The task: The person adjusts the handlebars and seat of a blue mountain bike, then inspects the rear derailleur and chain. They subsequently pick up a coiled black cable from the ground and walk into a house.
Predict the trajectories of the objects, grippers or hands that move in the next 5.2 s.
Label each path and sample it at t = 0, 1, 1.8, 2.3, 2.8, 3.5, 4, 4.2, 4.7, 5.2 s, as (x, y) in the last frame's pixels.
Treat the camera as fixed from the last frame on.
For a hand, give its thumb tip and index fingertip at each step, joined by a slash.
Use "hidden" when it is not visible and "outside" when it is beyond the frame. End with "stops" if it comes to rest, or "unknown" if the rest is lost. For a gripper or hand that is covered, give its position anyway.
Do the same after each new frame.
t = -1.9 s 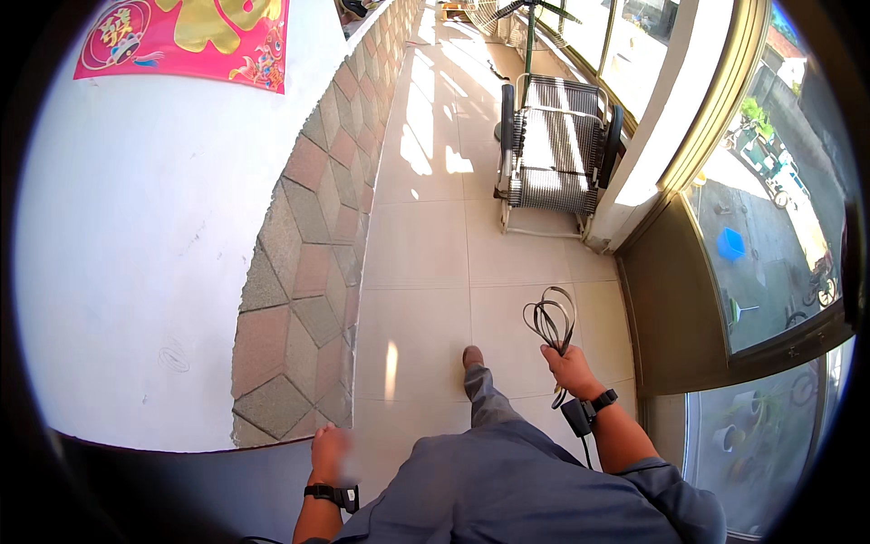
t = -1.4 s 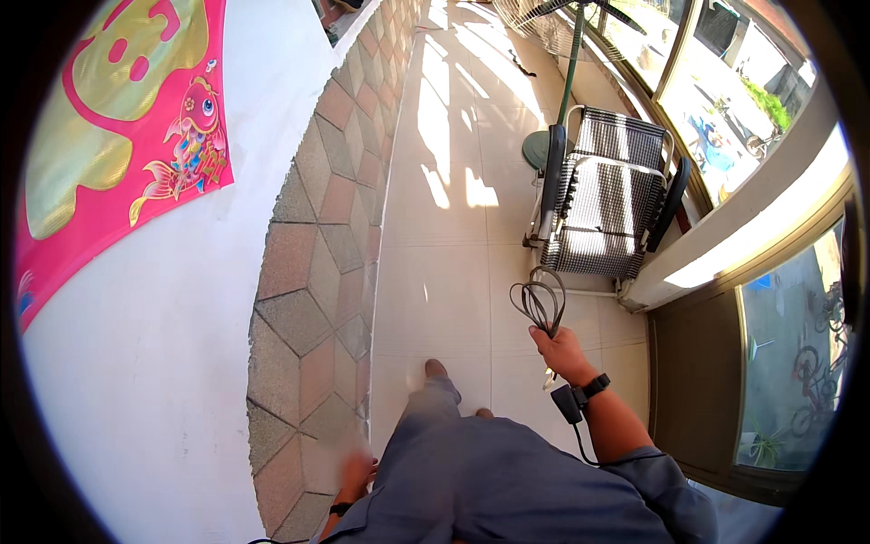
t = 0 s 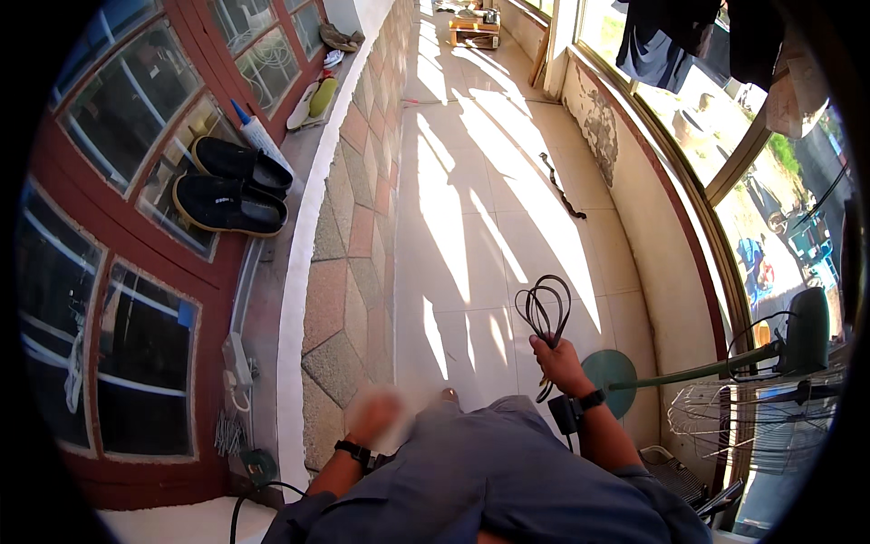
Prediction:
coiled black cable: (546, 326) (532, 116) (524, 75) (510, 53) (492, 34) (468, 18) (464, 11) (462, 5) (467, 3) outside
left hand: (400, 408)/(397, 404) (413, 163)/(410, 169) (433, 76)/(429, 82) (428, 45)/(426, 49) (425, 35)/(423, 39) (419, 13)/(417, 16) (427, 1)/(426, 4) outside/(431, 1) stops
right hand: (532, 339)/(538, 353) (539, 112)/(533, 131) (528, 74)/(529, 81) (512, 52)/(514, 57) (495, 33)/(493, 36) (470, 17)/(470, 20) (464, 10)/(464, 13) (461, 5)/(461, 7) (466, 3)/(466, 5) outside

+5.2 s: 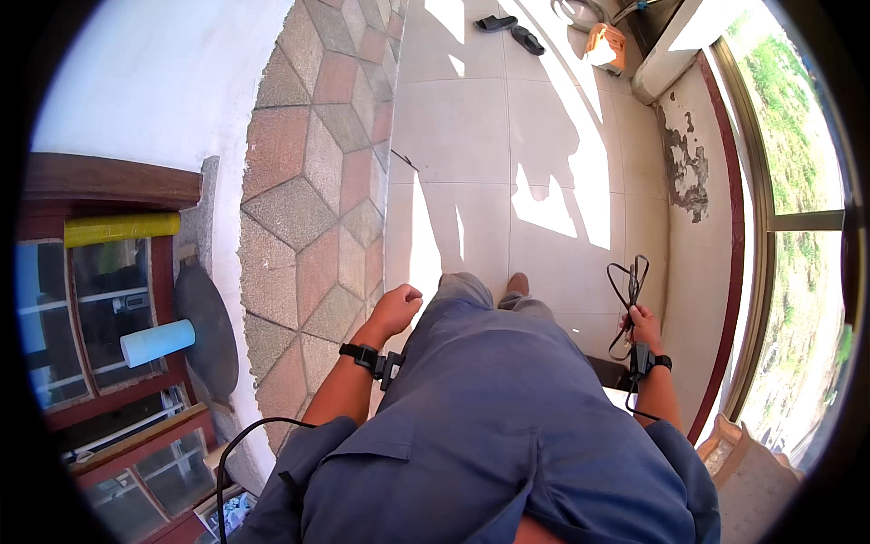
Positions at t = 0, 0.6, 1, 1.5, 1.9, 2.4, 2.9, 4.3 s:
coiled black cable: (629, 299) (624, 128) (590, 43) outside outside outside outside outside
left hand: (419, 300)/(418, 297) (420, 119)/(423, 120) (415, 40)/(414, 43) outside outside outside outside outside
right hand: (631, 305)/(626, 308) (629, 132)/(625, 137) (594, 44)/(591, 49) outside outside outside outside outside

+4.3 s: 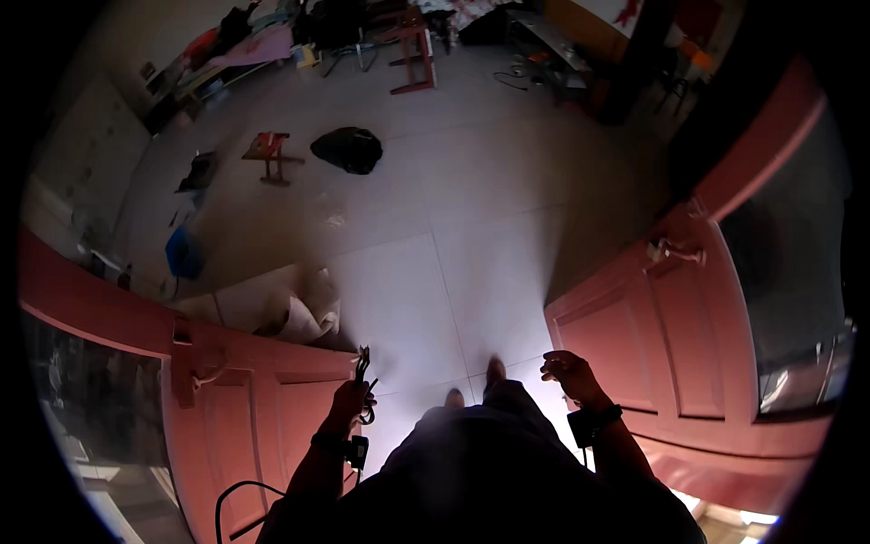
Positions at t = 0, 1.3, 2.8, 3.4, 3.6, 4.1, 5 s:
coiled black cable: (363, 382) (278, 249) (213, 215) (195, 205) (187, 198) (174, 192) (183, 153)
left hand: (364, 384)/(367, 391) (282, 251)/(282, 253) (213, 214)/(216, 217) (196, 204)/(197, 207) (188, 197)/(189, 199) (175, 191)/(175, 193) (183, 154)/(183, 157)
right hand: (547, 364)/(543, 360) (374, 138)/(376, 145) (269, 116)/(273, 121) (238, 121)/(240, 126) (234, 119)/(236, 123) (227, 119)/(230, 122) (239, 87)/(241, 89)

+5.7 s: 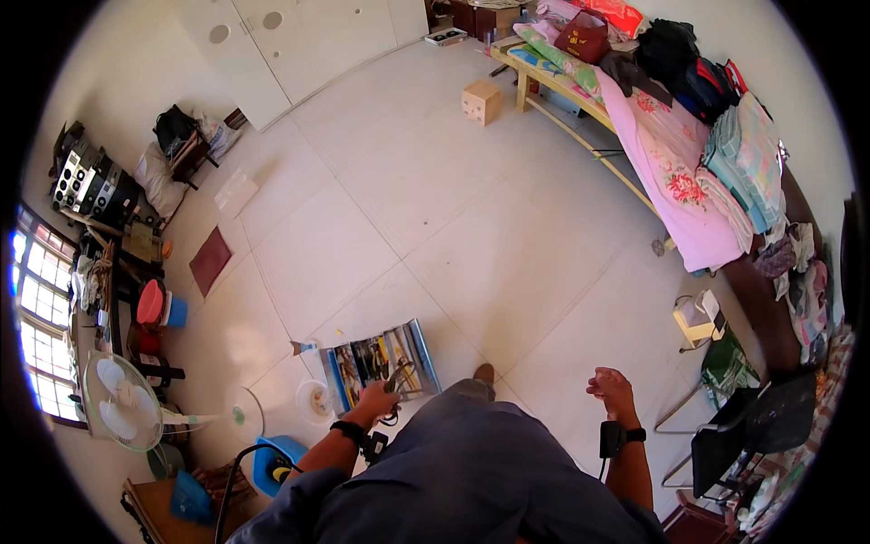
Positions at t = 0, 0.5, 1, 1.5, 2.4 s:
coiled black cable: (396, 385) (406, 309) (403, 286) (343, 207) (282, 166)
left hand: (397, 396)/(394, 395) (409, 324)/(407, 326) (412, 290)/(411, 295) (349, 208)/(347, 216) (285, 166)/(284, 170)
right hand: (599, 375)/(595, 371) (612, 300)/(610, 304) (552, 181)/(552, 186) (483, 128)/(485, 133) (355, 85)/(359, 88)

